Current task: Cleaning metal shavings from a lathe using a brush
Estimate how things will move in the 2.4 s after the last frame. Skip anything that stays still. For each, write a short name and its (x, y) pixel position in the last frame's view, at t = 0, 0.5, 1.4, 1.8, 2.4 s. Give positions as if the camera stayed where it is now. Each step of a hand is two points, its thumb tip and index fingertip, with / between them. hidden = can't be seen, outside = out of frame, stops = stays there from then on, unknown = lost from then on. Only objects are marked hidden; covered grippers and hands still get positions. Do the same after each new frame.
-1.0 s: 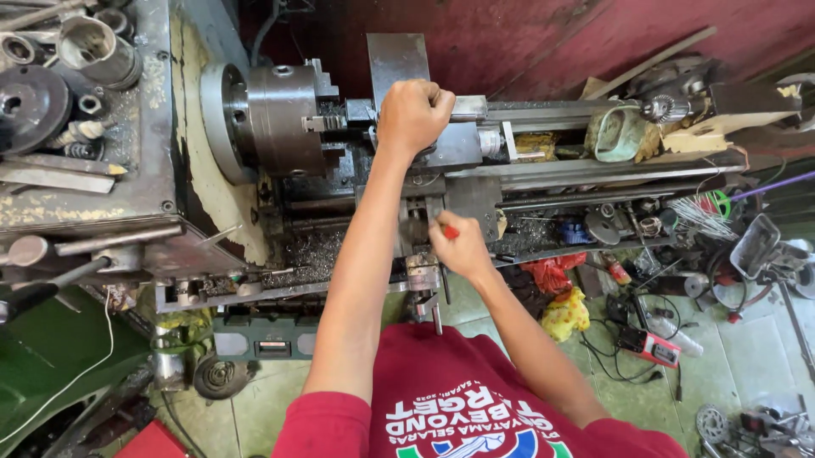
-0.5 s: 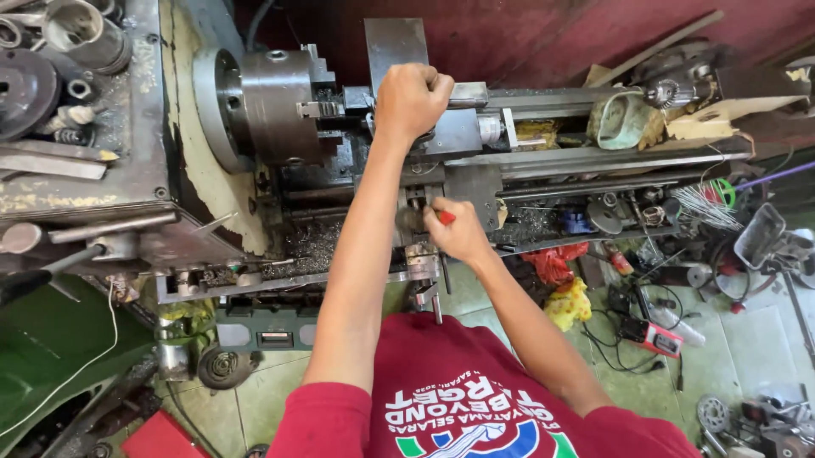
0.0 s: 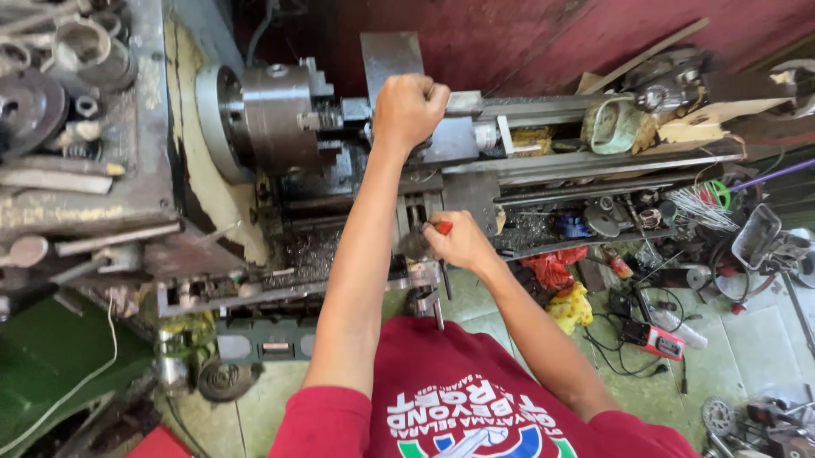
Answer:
red-handled brush: (428, 234) (432, 240) (430, 209) (433, 204) (457, 220)
right hand: (429, 228)/(449, 237) (436, 238)/(441, 253) (433, 207)/(434, 223) (428, 197)/(435, 212) (453, 216)/(453, 224)

